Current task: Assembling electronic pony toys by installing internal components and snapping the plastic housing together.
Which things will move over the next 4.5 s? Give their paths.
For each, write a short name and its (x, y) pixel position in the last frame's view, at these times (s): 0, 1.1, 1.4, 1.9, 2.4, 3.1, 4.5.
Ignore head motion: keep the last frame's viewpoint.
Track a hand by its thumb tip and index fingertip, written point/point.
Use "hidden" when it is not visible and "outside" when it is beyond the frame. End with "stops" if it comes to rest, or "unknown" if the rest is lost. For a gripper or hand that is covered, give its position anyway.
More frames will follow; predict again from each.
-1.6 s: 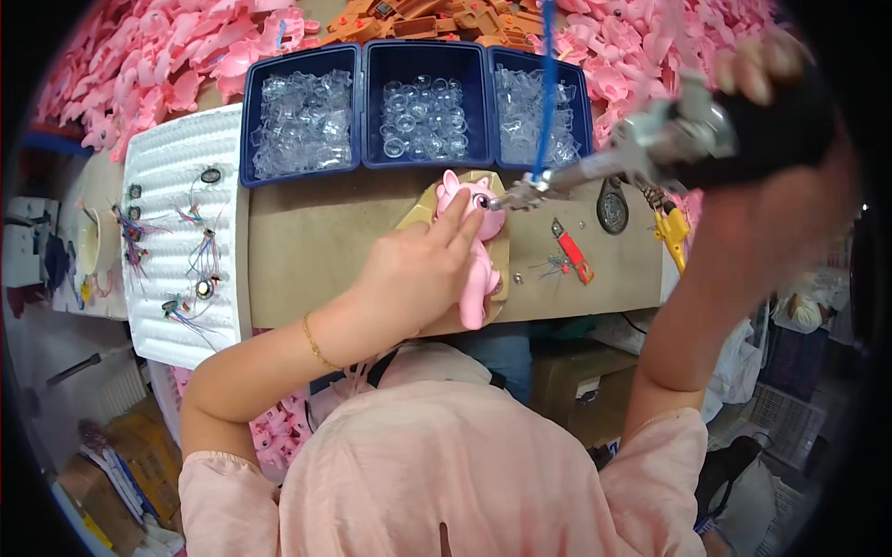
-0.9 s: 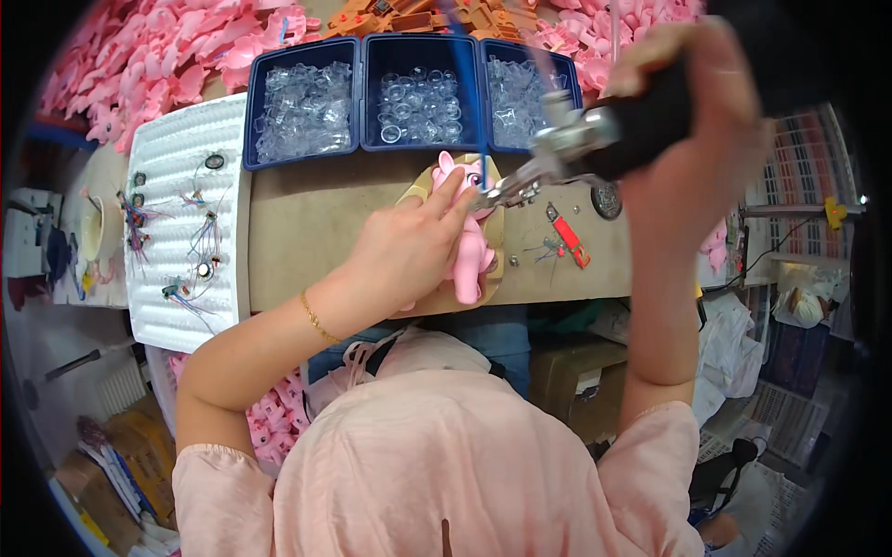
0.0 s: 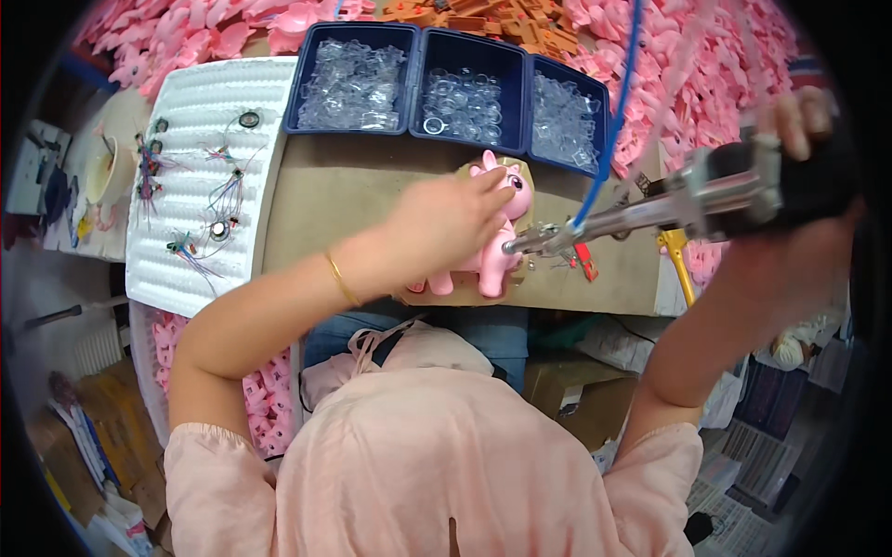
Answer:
black and silver electric screwdriver: (725, 192) (657, 118) (629, 133) (621, 149) (644, 179) (650, 54) (514, 45)
pink unicorn toy: (495, 240) (448, 241) (448, 241) (448, 241) (448, 241) (462, 238) (482, 213)
left hand: (475, 215)/(487, 189) (377, 76)/(368, 75) (378, 75)/(376, 72) (381, 74)/(381, 67) (407, 331)/(407, 322) (407, 274)/(416, 251) (439, 280)/(454, 234)

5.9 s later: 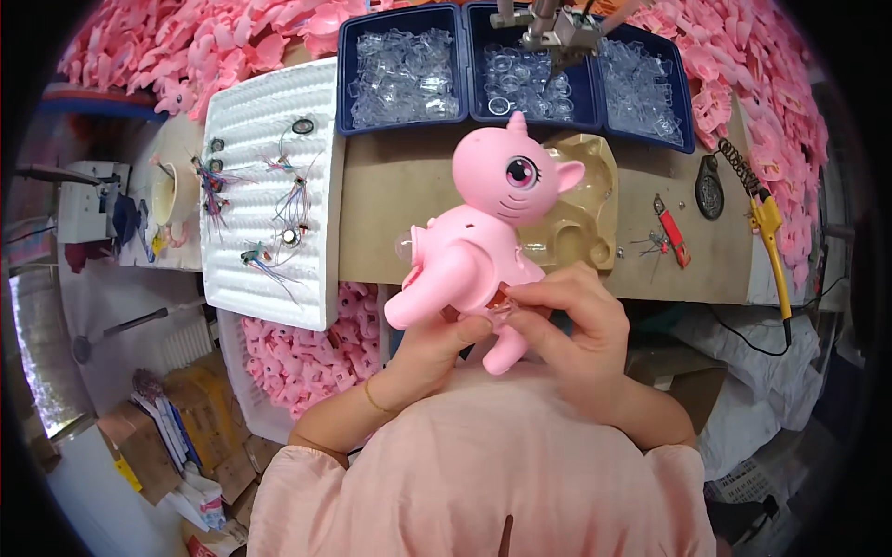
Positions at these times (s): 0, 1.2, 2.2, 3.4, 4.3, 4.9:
pink unicorn toy: (474, 244) (444, 199) (433, 237) (487, 275) (488, 280) (286, 376)
left hand: (493, 330)/(490, 268) (411, 241)/(423, 187) (444, 293)/(443, 227) (498, 339)/(493, 264) (459, 307)/(506, 273) (288, 396)/(302, 380)
right hand: (513, 321)/(517, 296) (615, 103)/(616, 92) (553, 276)/(549, 250) (505, 320)/(504, 253) (521, 353)/(522, 169) (513, 263)/(502, 239)

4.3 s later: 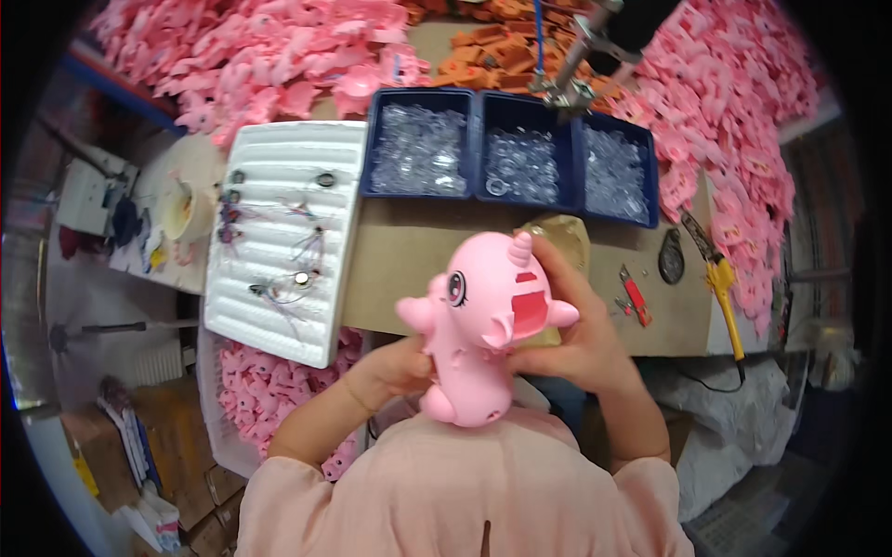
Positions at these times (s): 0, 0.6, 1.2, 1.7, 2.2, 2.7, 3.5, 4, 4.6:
pink unicorn toy: (481, 327) (269, 406) hidden hidden hidden hidden hidden hidden hidden
pink pony shell half: hidden hidden hidden hidden (672, 238) (528, 283) (538, 271) stops
orange motor gearbox: hidden hidden hidden hidden hidden (412, 262) (499, 311) (517, 284) (516, 336)
left hand: (453, 349)/(491, 325) (267, 427)/(281, 415) (322, 418)/(339, 407) (410, 120)/(407, 114) (444, 54)/(433, 52) (409, 227)/(426, 212) (498, 315)/(496, 301) (518, 308)/(511, 269) (499, 358)/(520, 313)
right hand: (510, 381)/(517, 241) (498, 317)/(489, 296) (591, 263)/(591, 261) (651, 158)/(655, 158) (690, 182)/(697, 178) (524, 338)/(531, 280) (547, 327)/(550, 305) (547, 282)/(554, 281) (552, 348)/(558, 308)

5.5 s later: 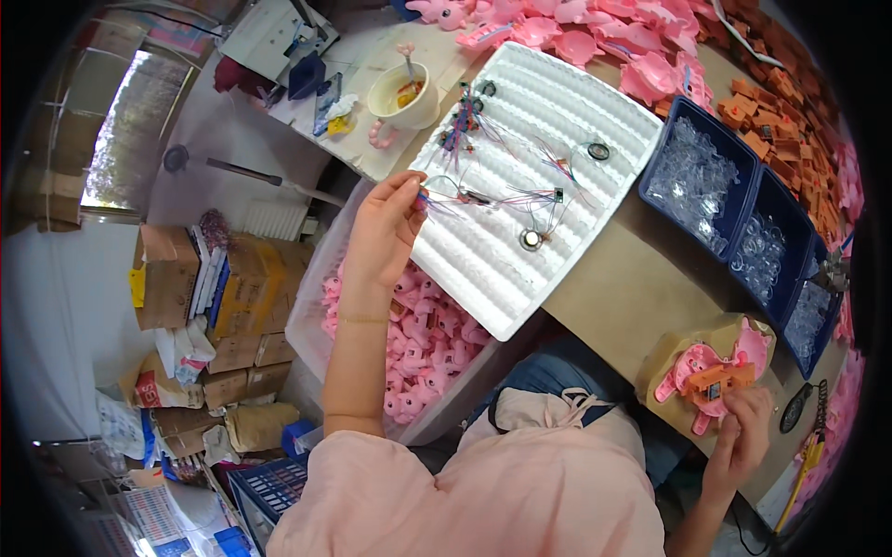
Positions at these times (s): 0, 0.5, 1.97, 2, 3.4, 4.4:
orange motor gearbox: (721, 382) (740, 378) stops
wire harness with speaker and circuit board: (467, 198) (528, 178) (671, 306) (673, 308) (665, 310) (667, 314)
wire harness with speaker and circuit board: (537, 206) (526, 235) (647, 305) (650, 305) (657, 318) (661, 304)
left hand: (410, 184)/(421, 176) (419, 211)/(437, 174) (660, 261)/(666, 246) (656, 265)/(662, 250) (662, 288)/(666, 285) (647, 308)/(653, 276)
right hand: (730, 415)/(730, 401) (640, 399)/(647, 380) (669, 315)/(668, 290) (671, 315)/(670, 290) (676, 310)/(672, 303) (681, 301)/(673, 301)

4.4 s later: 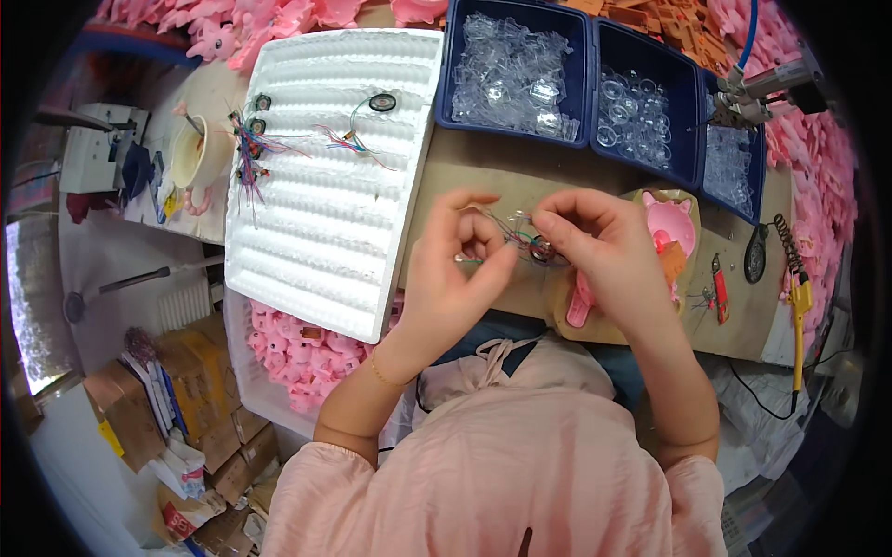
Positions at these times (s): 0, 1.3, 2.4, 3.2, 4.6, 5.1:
wire harness with speaker and circuit board: (527, 242) (531, 259) (492, 206) (567, 227) (562, 246) (543, 240)
wire harness with speaker and circuit board: (505, 240) (503, 251) (435, 209) (363, 224) stops
left hand: (500, 244)/(491, 206) (523, 251)/(516, 240) (371, 207)/(375, 199) (226, 212)/(211, 199) (552, 236)/(555, 229) (455, 189)/(452, 170)
right hand: (540, 217)/(534, 220) (536, 264)/(539, 238) (546, 204)/(541, 187) (609, 186)/(603, 169) (590, 252)/(590, 243) (548, 268)/(559, 259)

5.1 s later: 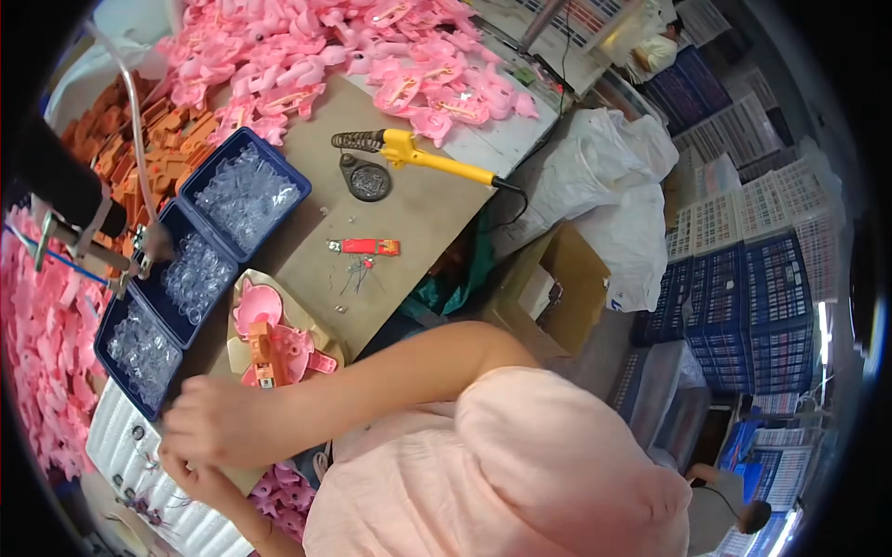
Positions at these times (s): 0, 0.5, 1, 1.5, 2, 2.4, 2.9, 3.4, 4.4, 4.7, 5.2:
wire harness with speaker and circuit board: (225, 420) (230, 418) (242, 407) (263, 417) (270, 394) (273, 395) (273, 396) (273, 393) (274, 393) (274, 392) hidden
yellow soldering gun: (401, 148) (391, 151) (437, 197) (346, 297) (380, 339) (347, 410) (355, 413) (346, 414) (362, 406) stops
left hand: (192, 441)/(184, 433) (212, 405)/(209, 398) (252, 402)/(245, 392) (304, 416)/(298, 407) (292, 401)/(287, 398) (291, 396)/(287, 396) stops
right hand: (208, 453)/(207, 443) (418, 172)/(430, 128) (494, 187)/(476, 159) (409, 286)/(400, 224) (452, 351)/(446, 268) (428, 427)/(400, 387) (433, 425)/(384, 392) (413, 428)/(373, 400) (419, 419)/(387, 381) (430, 425)/(395, 399) (431, 427)/(397, 400)

